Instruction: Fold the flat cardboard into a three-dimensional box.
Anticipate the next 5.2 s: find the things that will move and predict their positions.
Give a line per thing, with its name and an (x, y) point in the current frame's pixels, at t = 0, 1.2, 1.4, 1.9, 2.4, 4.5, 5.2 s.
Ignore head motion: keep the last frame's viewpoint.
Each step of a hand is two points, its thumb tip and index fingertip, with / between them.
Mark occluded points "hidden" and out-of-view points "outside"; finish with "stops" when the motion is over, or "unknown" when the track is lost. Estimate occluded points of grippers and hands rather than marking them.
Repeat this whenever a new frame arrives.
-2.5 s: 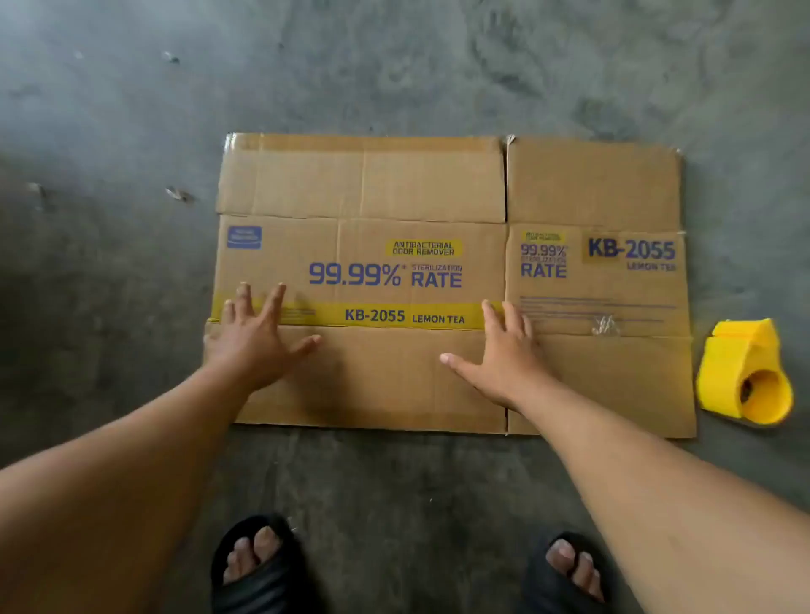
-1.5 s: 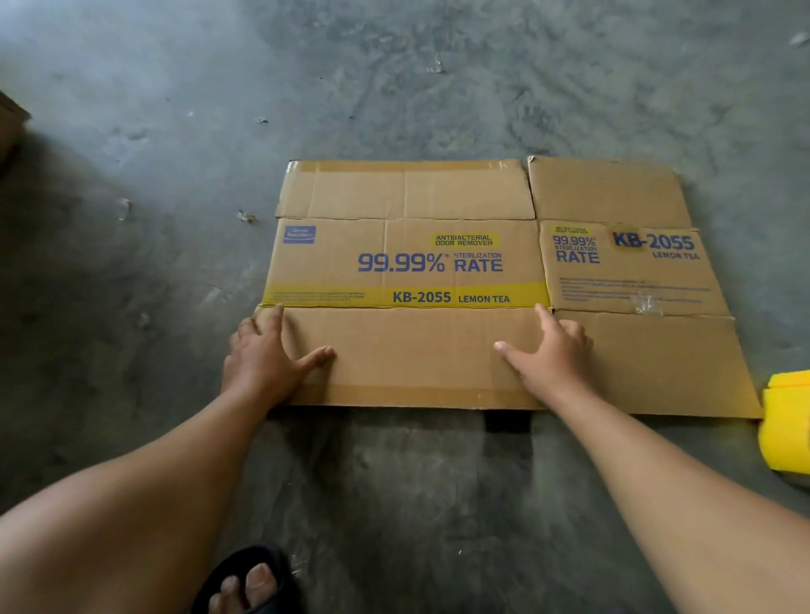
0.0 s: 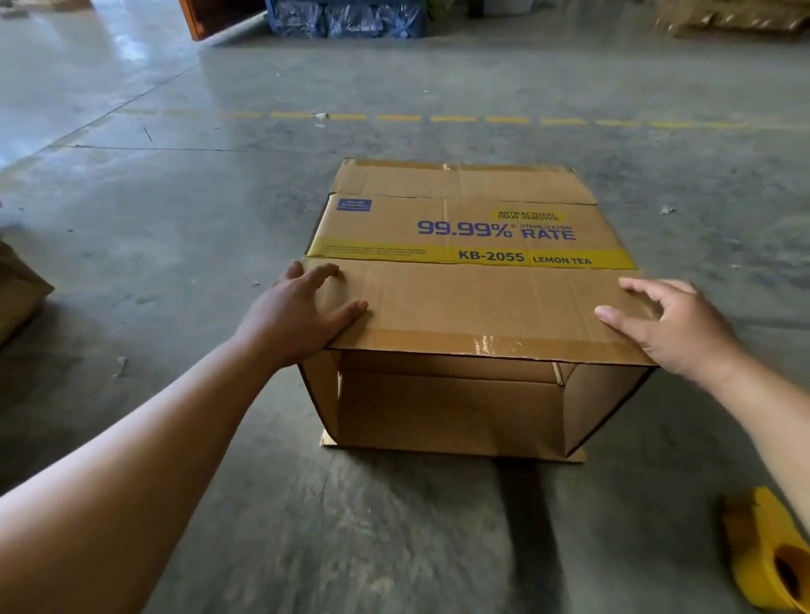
brown cardboard box: (466, 297) (448, 306) (438, 305) (462, 219) (486, 313) (474, 313) (471, 307)
left hand: (368, 303)/(342, 271) (330, 400)/(333, 382) (303, 378)/(312, 366) (269, 157)/(267, 190) (263, 156)/(267, 181) (389, 263)/(376, 219) (564, 126)/(550, 70)
right hand: (595, 312)/(614, 284) (585, 416)/(591, 412) (601, 387)/(607, 390) (688, 155)/(705, 194) (674, 175)/(694, 202) (343, 365)/(343, 340) outside/(693, 114)

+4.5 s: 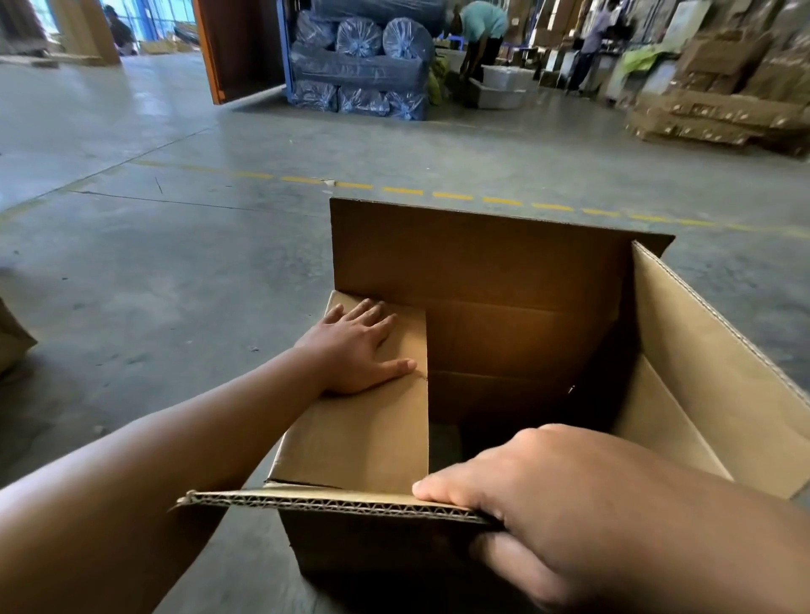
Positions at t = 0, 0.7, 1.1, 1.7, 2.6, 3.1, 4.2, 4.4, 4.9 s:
brown cardboard box: (494, 411) (490, 403) (490, 403) (490, 409) (522, 434) (486, 428) (484, 433) (482, 438) (495, 434)
left hand: (415, 360)/(400, 310) (600, 257)/(580, 202) (593, 292)/(573, 214) (561, 272)/(535, 208) (593, 424)/(576, 319) (490, 397)/(481, 327) (477, 369)/(455, 317) (462, 380)/(448, 328) (424, 370)/(387, 317)
right hand: (422, 543)/(401, 488) outside/(778, 318) (726, 332)/(679, 304) (604, 403)/(594, 350) (787, 482)/(632, 344) (561, 402)/(562, 347) (527, 378)/(527, 329) (526, 389)/(525, 337) (611, 390)/(618, 346)

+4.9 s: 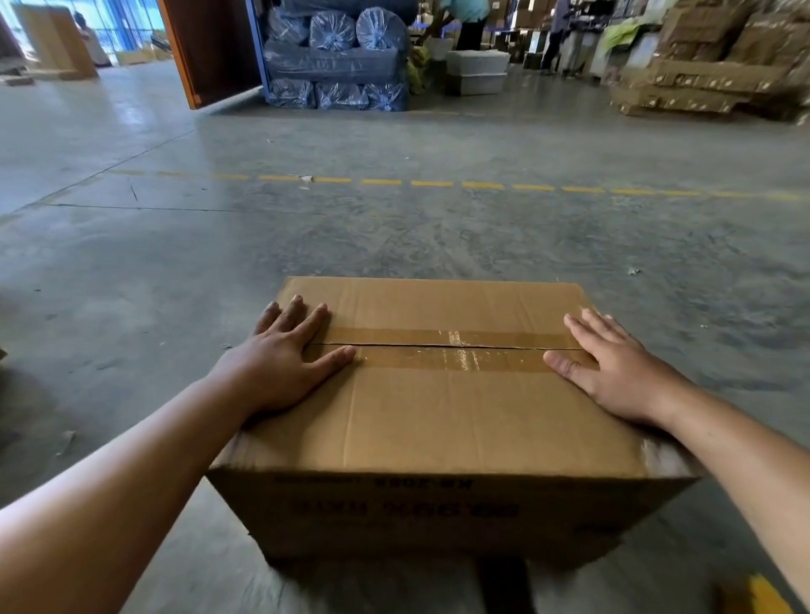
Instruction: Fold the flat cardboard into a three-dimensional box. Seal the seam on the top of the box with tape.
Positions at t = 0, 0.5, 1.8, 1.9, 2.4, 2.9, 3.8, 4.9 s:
brown cardboard box: (449, 411) (426, 419) (444, 409) stops
yellow tape dispenser with tape roll: (759, 598) (759, 598) outside outside (750, 462) (522, 308) (355, 306) (345, 318)
left hand: (356, 348)/(328, 301) (346, 352)/(315, 303) (610, 393)/(583, 335) (613, 394)/(589, 340) (610, 394)/(580, 347) (439, 338)/(440, 331) (292, 282)/(322, 305) (312, 303)/(311, 317)
right hand: (548, 356)/(564, 314) (532, 363)/(551, 317) outside outside (748, 467)/(761, 494) (553, 277)/(539, 297) (372, 267)/(388, 282) (364, 326)/(370, 295)

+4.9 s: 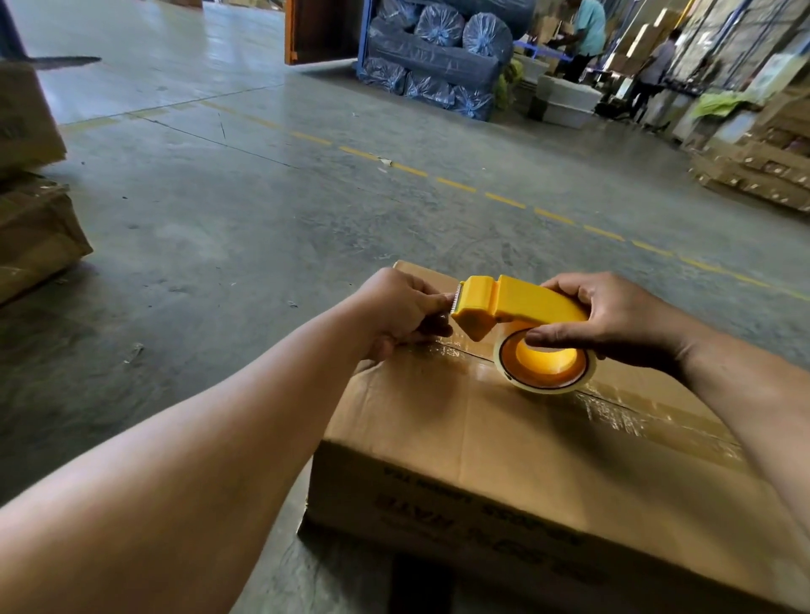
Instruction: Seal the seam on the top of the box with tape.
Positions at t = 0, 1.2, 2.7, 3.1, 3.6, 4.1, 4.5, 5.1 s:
yellow tape dispenser with tape roll: (529, 328) (523, 329) (498, 326) (505, 333) (510, 331) (599, 359) (680, 394) (672, 391)
left hand: (454, 296)/(448, 310) (391, 273)/(384, 287) (360, 306)/(359, 320) (368, 341)/(352, 357) (454, 381)/(430, 290) (459, 398)/(434, 308) (471, 401)/(440, 314) (598, 445)/(542, 342)
right hand: (529, 338)/(522, 306) (511, 331)/(515, 309) (485, 332)/(490, 309) (486, 336)/(496, 315) (491, 332)/(504, 312) (584, 369)/(585, 342) (686, 406)/(654, 364) (661, 400)/(647, 363)

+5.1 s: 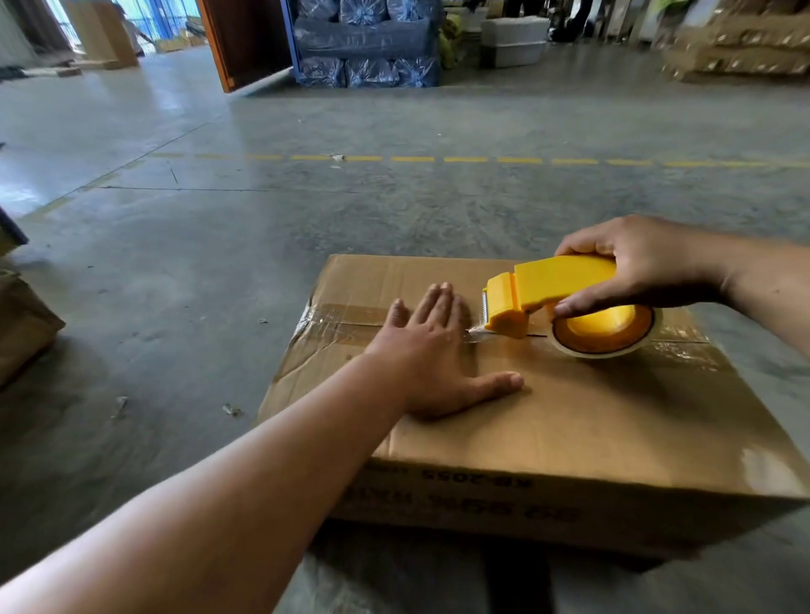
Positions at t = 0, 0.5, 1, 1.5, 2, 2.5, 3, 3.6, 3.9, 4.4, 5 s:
yellow tape dispenser with tape roll: (573, 301) (648, 303) (683, 305) (713, 315) (779, 330) (785, 327) outside outside (806, 379) (794, 382) (793, 399)
left hand: (515, 376)/(458, 290) (517, 381)/(464, 295) (543, 377)/(468, 293) (622, 391)/(548, 300) (627, 393)/(554, 300) (738, 400)/(638, 300) (705, 401)/(647, 311) (711, 408)/(653, 315) (791, 423)/(715, 320) (764, 424)/(712, 327) (788, 434)/(723, 385)
right hand: (555, 313)/(553, 280) (631, 315)/(621, 282) (676, 316)/(654, 284) (704, 330)/(682, 295) (797, 348)/(742, 301) (801, 340)/(746, 296) outside/(799, 331) outside/(774, 346) outside/(771, 352) (796, 369)/(754, 362) (779, 404)/(776, 381)

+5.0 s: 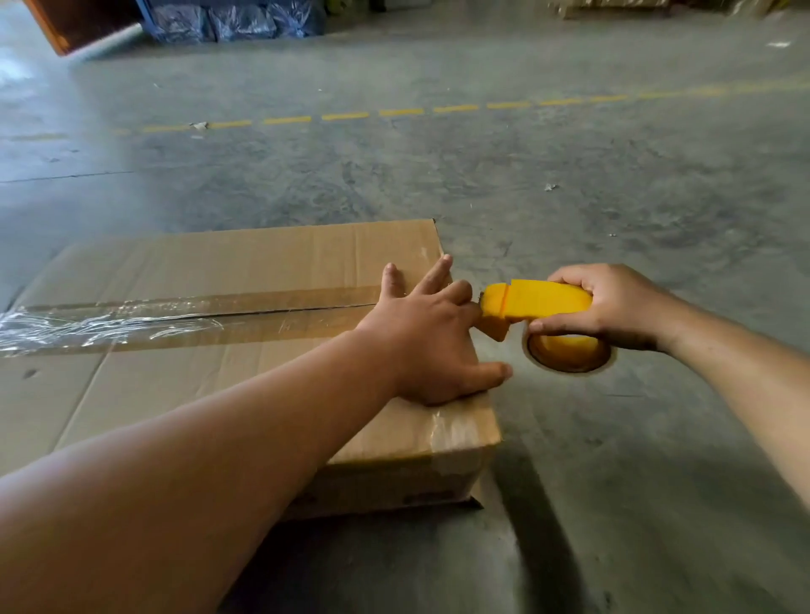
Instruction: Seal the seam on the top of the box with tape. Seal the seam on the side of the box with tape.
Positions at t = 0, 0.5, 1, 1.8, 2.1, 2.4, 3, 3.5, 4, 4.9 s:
yellow tape dispenser with tape roll: (547, 320) (491, 246) (374, 260) (378, 259) (382, 238) (407, 221) (383, 241) (321, 232) (347, 256) (373, 283)
left hand: (516, 359)/(490, 318) (307, 317)/(281, 252) (78, 343)/(77, 280) (250, 254)/(264, 264) (350, 205)/(372, 249) (356, 151)/(375, 210) (335, 177)/(357, 228) (316, 214)/(323, 225) (356, 220)/(357, 227) (397, 190)/(391, 198)
right hand: (528, 329)/(543, 304) (459, 269)/(506, 229) (341, 269)/(397, 244) (349, 256)/(405, 250) (358, 242)/(409, 226) (382, 218)/(426, 211) (350, 242)/(404, 234) (285, 235)/(355, 229) (310, 255)/(383, 269) (329, 260)/(419, 310)

